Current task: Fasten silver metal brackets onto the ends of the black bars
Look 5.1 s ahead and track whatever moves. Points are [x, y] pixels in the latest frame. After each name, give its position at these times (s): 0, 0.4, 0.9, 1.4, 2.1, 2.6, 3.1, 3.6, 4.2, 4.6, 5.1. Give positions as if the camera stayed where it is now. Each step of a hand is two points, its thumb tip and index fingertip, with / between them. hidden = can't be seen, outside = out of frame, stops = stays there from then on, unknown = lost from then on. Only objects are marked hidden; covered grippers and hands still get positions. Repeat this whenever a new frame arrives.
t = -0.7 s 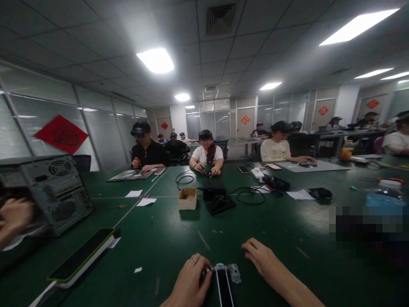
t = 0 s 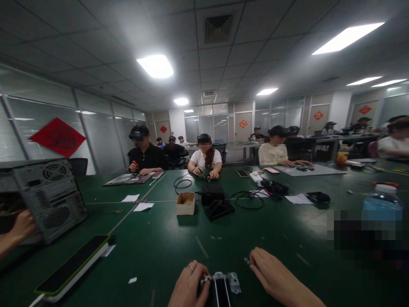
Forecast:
left hand: [206, 281]/[209, 279] [212, 289]/[216, 285] [219, 293]/[220, 290] [219, 294]/[220, 290] [204, 275]/[206, 277] [208, 281]/[209, 283] [209, 280]/[211, 281] stops
right hand: [253, 265]/[252, 270] [229, 290]/[223, 288] [226, 296]/[220, 292] [225, 297]/[220, 291] [234, 275]/[230, 279] [236, 280]/[234, 283] stops

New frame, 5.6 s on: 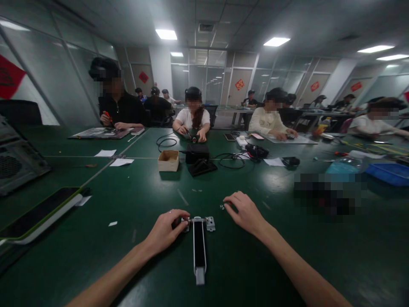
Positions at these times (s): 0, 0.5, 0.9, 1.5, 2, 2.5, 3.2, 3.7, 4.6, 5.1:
right hand: [225, 206]/[223, 204] [224, 209]/[219, 207] [213, 220]/[206, 216] [210, 221]/[206, 218] [209, 222]/[206, 218] [210, 222]/[206, 218] [209, 221]/[206, 217] [209, 220]/[206, 217] [209, 220]/[207, 220] [209, 224]/[206, 218]

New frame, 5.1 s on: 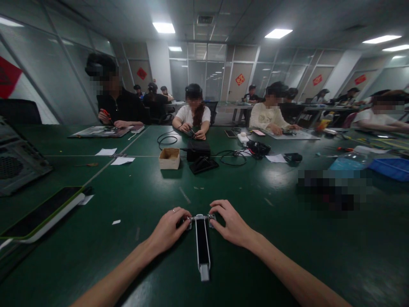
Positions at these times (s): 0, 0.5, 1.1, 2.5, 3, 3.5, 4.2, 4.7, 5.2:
right hand: [212, 221]/[209, 215] [213, 220]/[209, 216] [220, 213]/[217, 213] [213, 217]/[209, 217] [212, 218]/[211, 217] [212, 216]/[211, 217] [212, 217]/[211, 217] [230, 201]/[227, 198] [223, 206]/[222, 207]

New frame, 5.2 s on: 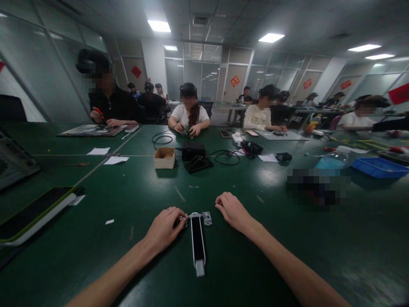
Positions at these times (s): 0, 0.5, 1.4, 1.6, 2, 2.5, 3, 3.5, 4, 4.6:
left hand: [184, 219]/[185, 219] [194, 229]/[196, 227] [182, 221]/[184, 220] [183, 221]/[185, 220] [185, 219]/[186, 217] [185, 218]/[187, 217] [187, 217]/[186, 217] [187, 219]/[186, 217] [184, 218]/[185, 214] [179, 221]/[185, 208]
right hand: [217, 204]/[216, 205] [195, 226]/[195, 227] [210, 213]/[208, 216] [208, 215]/[206, 217] stops

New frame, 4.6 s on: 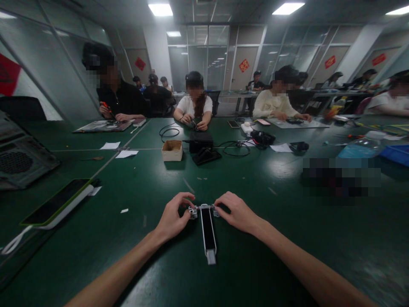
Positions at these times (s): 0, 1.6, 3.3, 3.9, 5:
black bar with silver edges: [208, 231] hidden hidden [272, 163] [280, 168]
silver metal bracket: [193, 212] hidden hidden hidden [265, 162]
left hand: [188, 211]/[194, 199] [177, 196]/[179, 191] [182, 200]/[183, 197] stops

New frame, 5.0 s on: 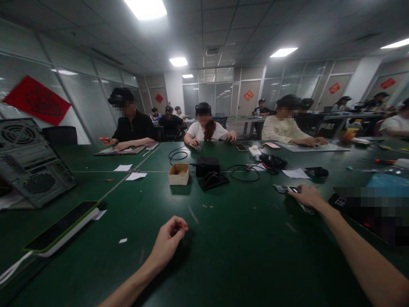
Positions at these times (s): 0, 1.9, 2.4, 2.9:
right hand: [289, 189]/[297, 189] [291, 193]/[300, 196] stops

